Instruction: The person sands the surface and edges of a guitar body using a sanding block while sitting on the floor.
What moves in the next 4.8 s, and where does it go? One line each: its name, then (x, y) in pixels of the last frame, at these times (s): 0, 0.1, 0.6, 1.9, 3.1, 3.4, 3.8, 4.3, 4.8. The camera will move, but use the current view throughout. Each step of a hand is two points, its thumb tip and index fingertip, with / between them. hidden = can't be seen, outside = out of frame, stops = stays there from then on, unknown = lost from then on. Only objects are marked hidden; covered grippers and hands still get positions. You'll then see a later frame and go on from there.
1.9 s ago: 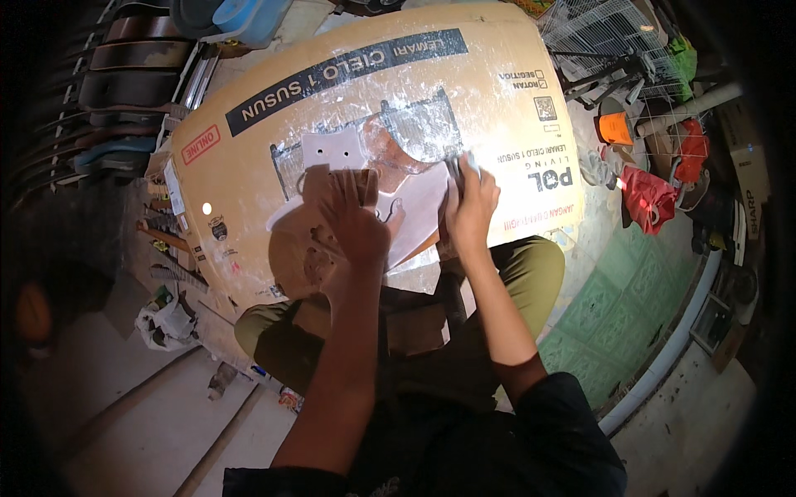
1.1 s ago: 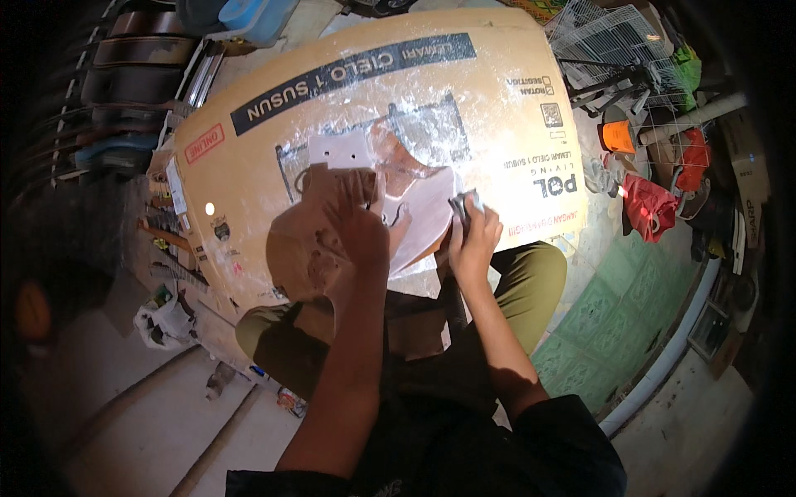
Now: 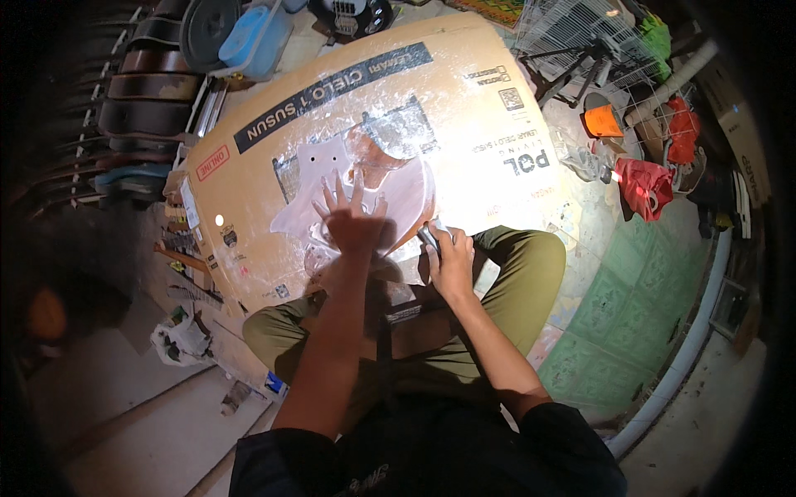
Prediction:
grey sanding block: (430, 236) (453, 234) (476, 223) (465, 221) (445, 189) (427, 166) (428, 164) (427, 206) (430, 161)
left hand: (382, 201)/(360, 174) (398, 214)/(385, 180) (427, 239)/(429, 208) (386, 291)/(357, 288) (404, 308)/(382, 309) (370, 231)/(342, 212) (383, 217)/(348, 188) (382, 217)/(349, 198) (381, 221)/(353, 198)
right hand: (434, 248)/(436, 224) (452, 245)/(459, 221) (469, 226)/(483, 209) (458, 225)/(472, 207) (439, 195)/(453, 171) (427, 176)/(432, 152) (426, 175)/(432, 152) (424, 216)/(427, 195) (429, 177)/(434, 156)

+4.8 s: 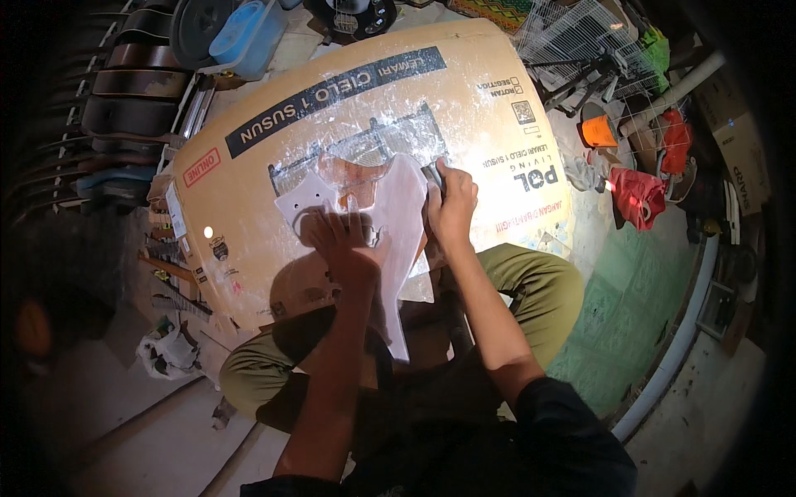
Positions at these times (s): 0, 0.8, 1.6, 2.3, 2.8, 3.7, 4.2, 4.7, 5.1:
grey sanding block: (435, 176) (435, 215) (435, 177) (436, 178) (435, 202) (430, 188) (422, 154) (439, 179) (436, 220)
right hand: (435, 193)/(440, 171) (433, 222)/(435, 199) (435, 202)/(439, 178) (434, 198)/(439, 174) (436, 209)/(441, 187) (431, 197)/(431, 173) (420, 163)/(421, 142) (434, 184)/(437, 163) (435, 222)/(441, 201)

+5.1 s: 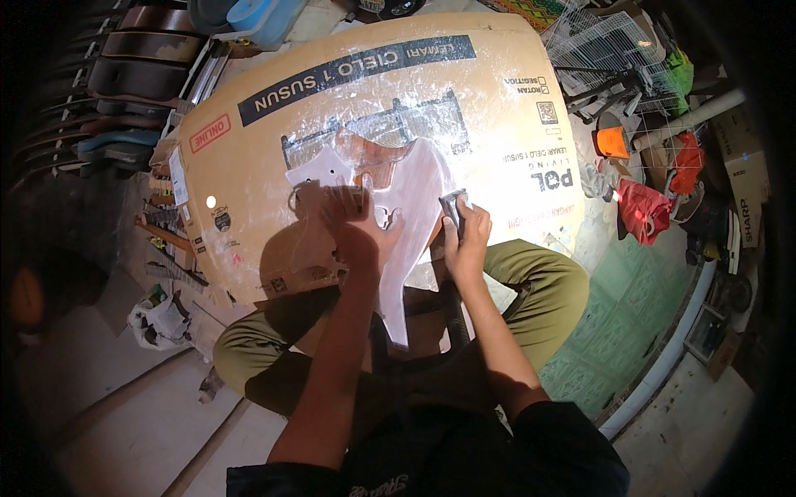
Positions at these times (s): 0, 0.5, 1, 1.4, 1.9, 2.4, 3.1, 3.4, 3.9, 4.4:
grey sanding block: (454, 207) (457, 167) (453, 204) (454, 195) (458, 171) (453, 198) (450, 172) (445, 193) (517, 238) (508, 227)
left hand: (398, 216)/(364, 187) (401, 217)/(367, 180) (399, 216)/(364, 176) (401, 217)/(364, 177) (399, 216)/(365, 179) (398, 216)/(364, 183) (396, 216)/(364, 188) (384, 212)/(359, 187) (429, 172)/(429, 135) (410, 200)/(411, 146)
right hand: (453, 210)/(461, 189) (454, 186)/(460, 162) (452, 206)/(458, 182) (452, 203)/(458, 179) (452, 190)/(458, 165) (451, 208)/(456, 183) (450, 181)/(457, 158) (444, 207)/(447, 182) (508, 246)/(522, 223) (503, 235)/(516, 212)

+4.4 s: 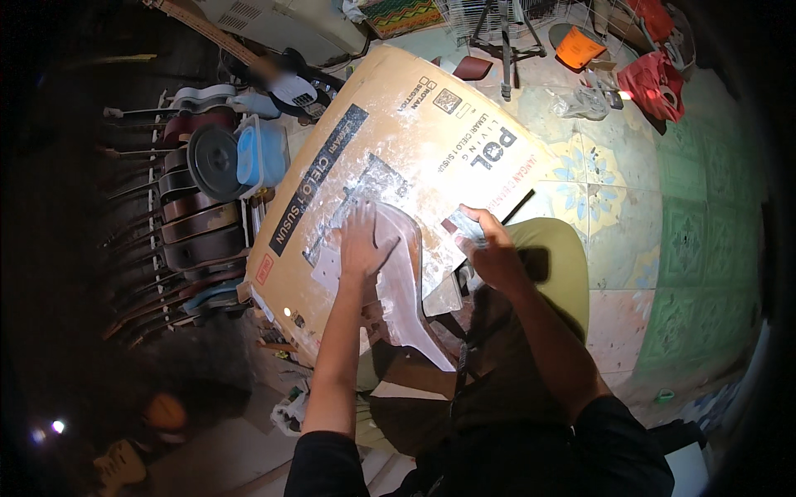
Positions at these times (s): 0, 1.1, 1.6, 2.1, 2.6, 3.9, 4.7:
left hand: (406, 249)/(382, 210) (430, 257)/(415, 216) (434, 263)/(410, 222) (417, 233)/(381, 207) (405, 224)/(372, 199) (456, 320)/(439, 281) (405, 287)/(381, 268)

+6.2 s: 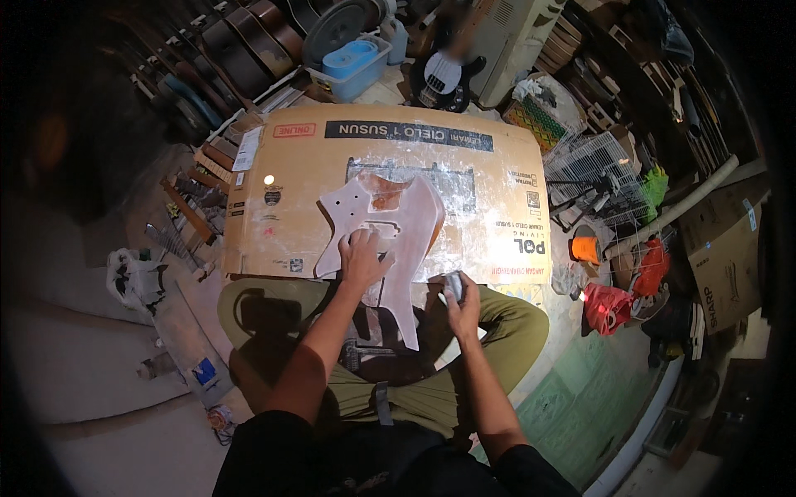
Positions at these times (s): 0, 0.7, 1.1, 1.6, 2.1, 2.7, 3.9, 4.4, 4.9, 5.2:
grey sanding block: (454, 286) (424, 259) (437, 234) (426, 263) (442, 222) (426, 254) (440, 223) (426, 249) (444, 221) (445, 218)
right hand: (448, 291)/(460, 274) (420, 276)/(427, 258) (430, 250)/(438, 238) (425, 263)/(434, 248) (437, 234)/(446, 220) (427, 260)/(434, 244) (434, 244)/(441, 227) (427, 255)/(436, 238) (437, 236)/(444, 224) (441, 228)/(450, 214)

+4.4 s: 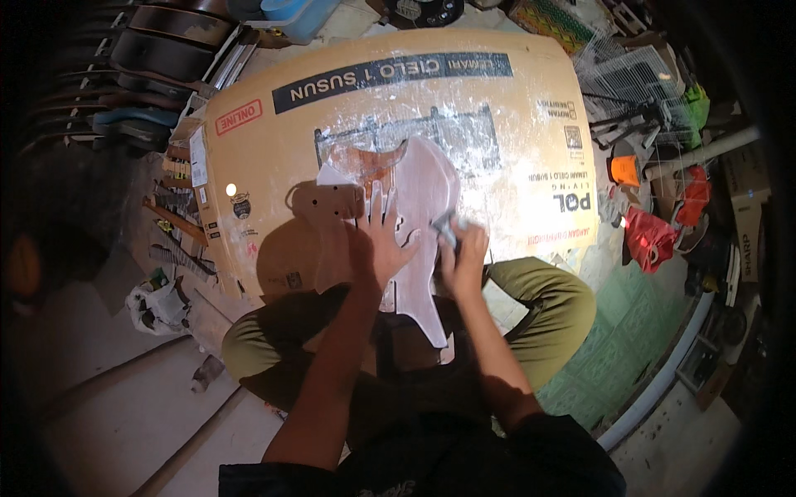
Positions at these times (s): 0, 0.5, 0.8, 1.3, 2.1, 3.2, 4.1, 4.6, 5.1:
grey sanding block: (445, 229) (464, 186) (465, 181) (447, 236) (458, 193) (466, 180) (448, 219) (459, 187) (443, 230)
right hand: (447, 235)/(457, 212) (457, 207)/(465, 190) (462, 196)/(472, 176) (444, 247)/(453, 228) (455, 213)/(462, 192) (459, 205)/(467, 186) (450, 228)/(456, 206) (456, 213)/(462, 193) (444, 237)/(448, 216)

